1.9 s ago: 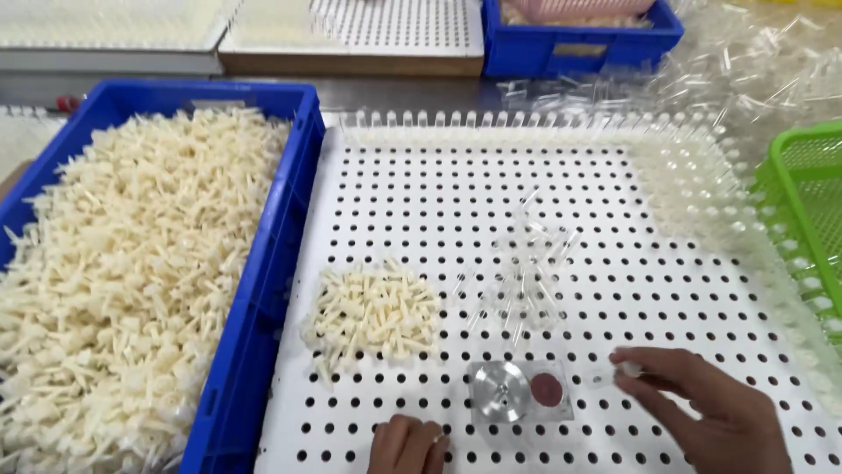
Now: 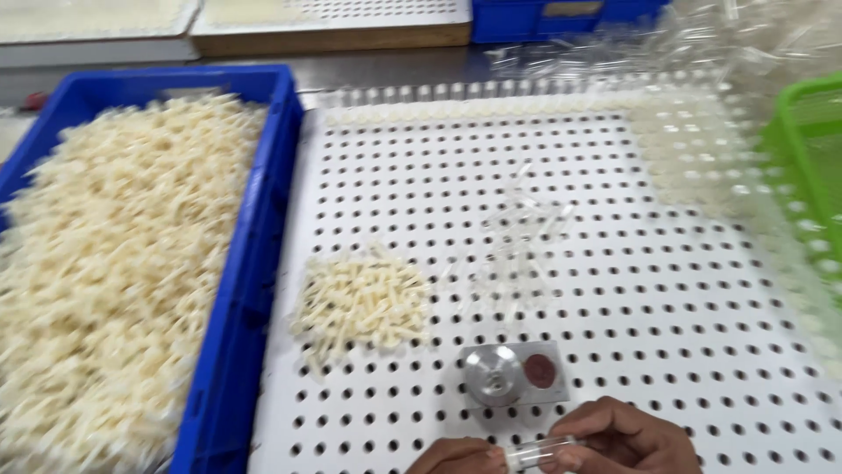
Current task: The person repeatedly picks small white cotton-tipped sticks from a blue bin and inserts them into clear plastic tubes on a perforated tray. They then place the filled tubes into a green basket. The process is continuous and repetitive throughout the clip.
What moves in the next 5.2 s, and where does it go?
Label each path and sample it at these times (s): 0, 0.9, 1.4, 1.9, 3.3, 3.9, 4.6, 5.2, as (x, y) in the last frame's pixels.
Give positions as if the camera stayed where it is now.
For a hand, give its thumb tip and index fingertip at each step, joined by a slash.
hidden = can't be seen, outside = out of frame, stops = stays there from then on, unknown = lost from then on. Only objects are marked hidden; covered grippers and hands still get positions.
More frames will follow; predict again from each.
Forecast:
right hand: (569, 440)/(571, 427) (610, 198)/(608, 181) (543, 206)/(530, 167) (657, 378)/(659, 350) (563, 459)/(563, 432) (558, 440)/(566, 438) (664, 224)/(666, 196) (593, 301)/(595, 252)

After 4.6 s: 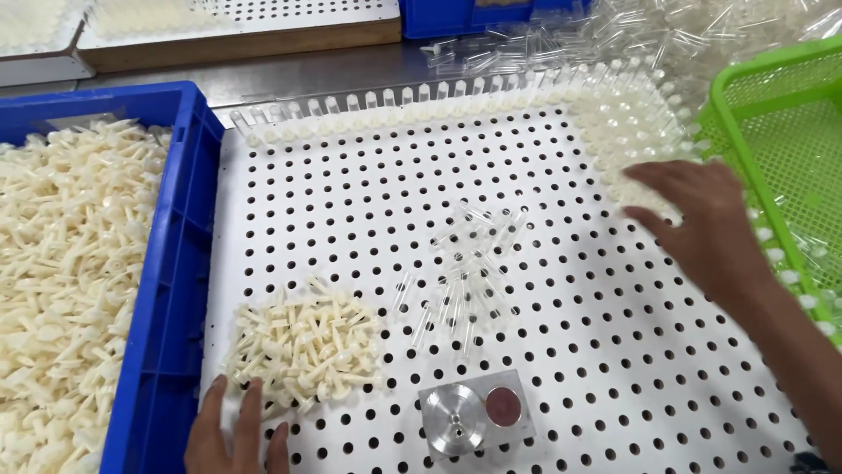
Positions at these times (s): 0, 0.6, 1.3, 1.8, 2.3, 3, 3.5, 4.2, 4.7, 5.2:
clear plastic tube: hidden (559, 274) (526, 379) (533, 394) (518, 470) (566, 338) (589, 107) hidden hidden hidden
white plastic nozzle cap: hidden hidden hidden (399, 459) outside (539, 344) hidden hidden hidden hidden
left hand: (280, 423)/(254, 388) (288, 425)/(272, 401) (319, 456)/(314, 437) (389, 473)/(390, 458) outside (369, 443)/(347, 420) (305, 416)/(294, 388) (288, 434)/(297, 409) (303, 439)/(315, 395) (311, 441)/(319, 403)
right hand: (622, 215)/(621, 186) (558, 300)/(556, 248) (549, 397)/(537, 363) (546, 410)/(539, 377) (542, 459)/(536, 436) (591, 352)/(593, 325) (593, 111)/(598, 104) (474, 202)/(459, 173) (421, 244)/(405, 224) (434, 243)/(430, 215)

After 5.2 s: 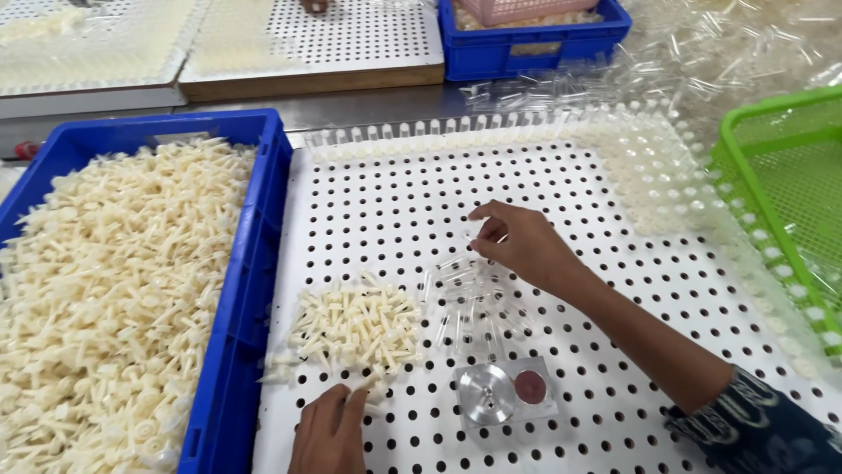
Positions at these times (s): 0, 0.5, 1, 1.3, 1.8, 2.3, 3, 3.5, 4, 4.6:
clear plastic tube: (476, 232) (603, 369) (557, 388) (549, 387) (551, 442) (541, 462) (588, 136) hidden hidden hidden
white plastic nozzle cap: hidden (424, 443) (432, 436) (435, 438) outside outside hidden hidden hidden hidden
clear plastic tube: hidden hidden hidden hidden hidden hidden hidden hidden (479, 308) (535, 439)
left hand: (350, 426)/(361, 390) (416, 451)/(416, 432) (432, 445)/(428, 423) (432, 447)/(429, 426) outside/(473, 469) outside/(497, 469) (385, 423)/(376, 397) (390, 425)/(385, 399) (419, 425)/(400, 387) (486, 448)/(464, 395)
right hand: (477, 248)/(474, 225) (610, 379)/(611, 355) (579, 402)/(570, 371) (562, 402)/(554, 371) (571, 443)/(565, 410) (566, 453)/(564, 440) (597, 142)/(598, 141) (488, 235)/(481, 221) (496, 319)/(485, 309) (584, 448)/(575, 431)

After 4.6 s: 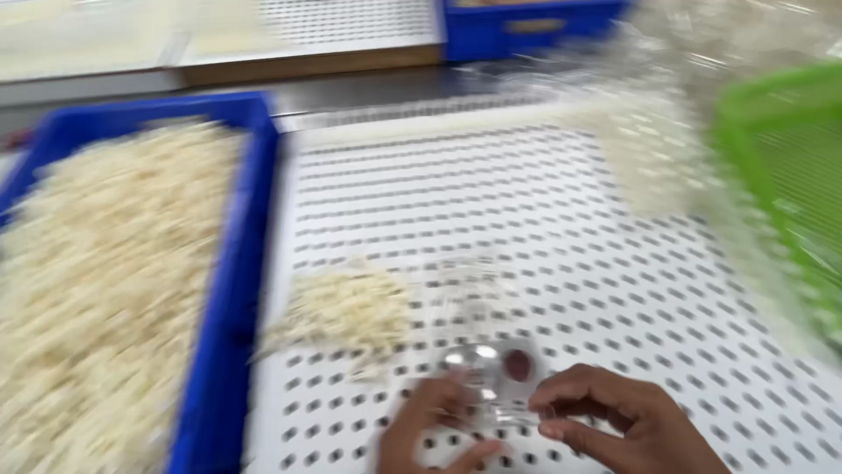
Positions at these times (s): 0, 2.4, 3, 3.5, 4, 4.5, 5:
clear plastic tube: hidden hidden (478, 256) (524, 360) (520, 363) (523, 442) (526, 428)
white plastic nozzle cap: hidden (372, 382) (367, 444) (379, 435) (387, 432) (485, 458) (498, 439)
left hand: (470, 427)/(447, 377) (363, 393)/(360, 382) (374, 439)/(370, 428) (382, 440)/(378, 429) (387, 438)/(383, 425) (476, 460)/(483, 449) (481, 457)/(481, 434)
right hand: (562, 421)/(554, 405) (827, 308)/(806, 269) (488, 278)/(484, 245) (544, 376)/(531, 344) (528, 380)/(529, 354) (549, 446)/(538, 414) (552, 416)/(549, 409)

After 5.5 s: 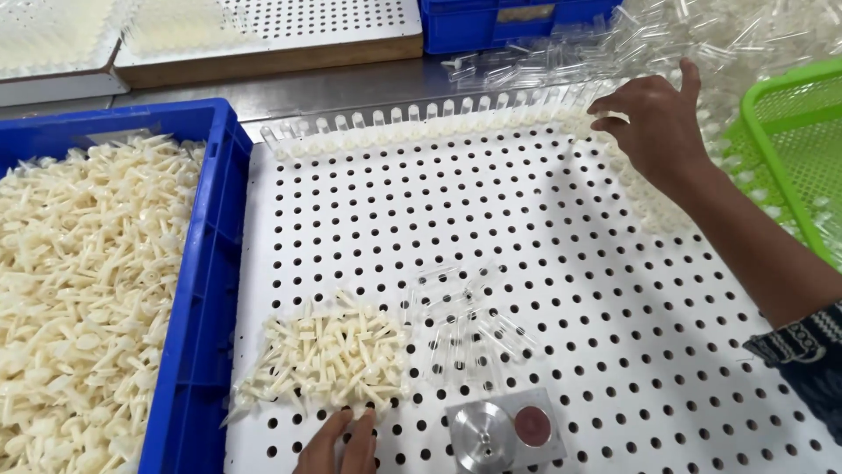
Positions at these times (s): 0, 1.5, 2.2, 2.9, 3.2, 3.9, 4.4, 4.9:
clear plastic tube: hidden (547, 415) outside (587, 256) (612, 123) hidden hidden hidden
white plastic nozzle cap: hidden (411, 470) outside (559, 264) hidden hidden hidden hidden
clear plastic tube: hidden hidden hidden hidden hidden hidden (541, 326) (565, 411)
left hand: (369, 441)/(366, 416) outside/(406, 464) outside (391, 453)/(370, 414) (375, 451)/(363, 412) (369, 438)/(360, 423) (365, 423)/(365, 402) (418, 466)/(417, 448)
right hand: (594, 127)/(598, 120) (566, 438)/(550, 400) outside/(556, 470) (602, 275)/(605, 255) (619, 127)/(621, 123) (537, 252)/(539, 232) (547, 346)/(544, 314) (586, 422)/(579, 393)

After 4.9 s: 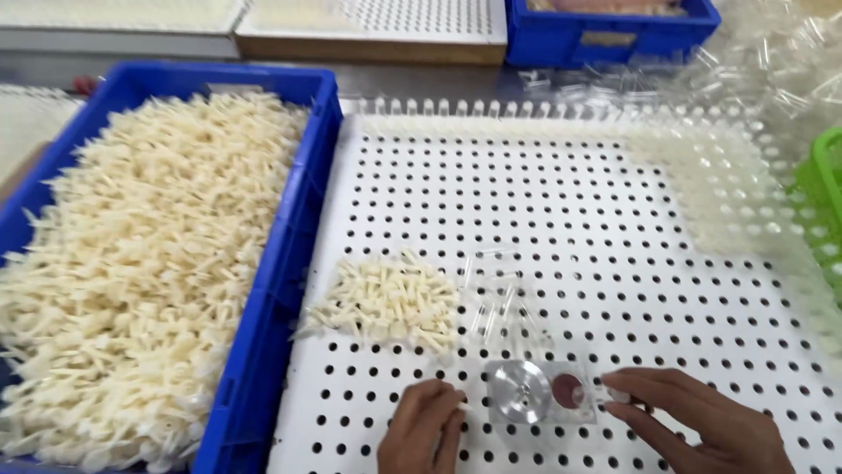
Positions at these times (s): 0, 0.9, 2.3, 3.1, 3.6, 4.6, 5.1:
clear plastic tube: (603, 394) (564, 438) (671, 161) hidden hidden hidden hidden
white plastic nozzle cap: (463, 406) (503, 443) (655, 173) hidden hidden hidden hidden
clear plastic tube: hidden hidden hidden hidden (605, 389) (568, 465) (558, 462)
white plastic nozzle cap: hidden hidden hidden hidden (454, 407) (520, 470) (524, 467)
left hand: (456, 414)/(460, 397) (491, 444)/(495, 433) (348, 371)/(336, 322) (356, 358)/(361, 335) (435, 419)/(438, 391) (505, 472)/(512, 462) (490, 446)/(486, 443)
right hand: (622, 406)/(619, 380) (597, 444)/(592, 415) (679, 162)/(686, 159) (571, 318)/(571, 302) (620, 405)/(615, 375) outside/(593, 443) (586, 459)/(589, 447)

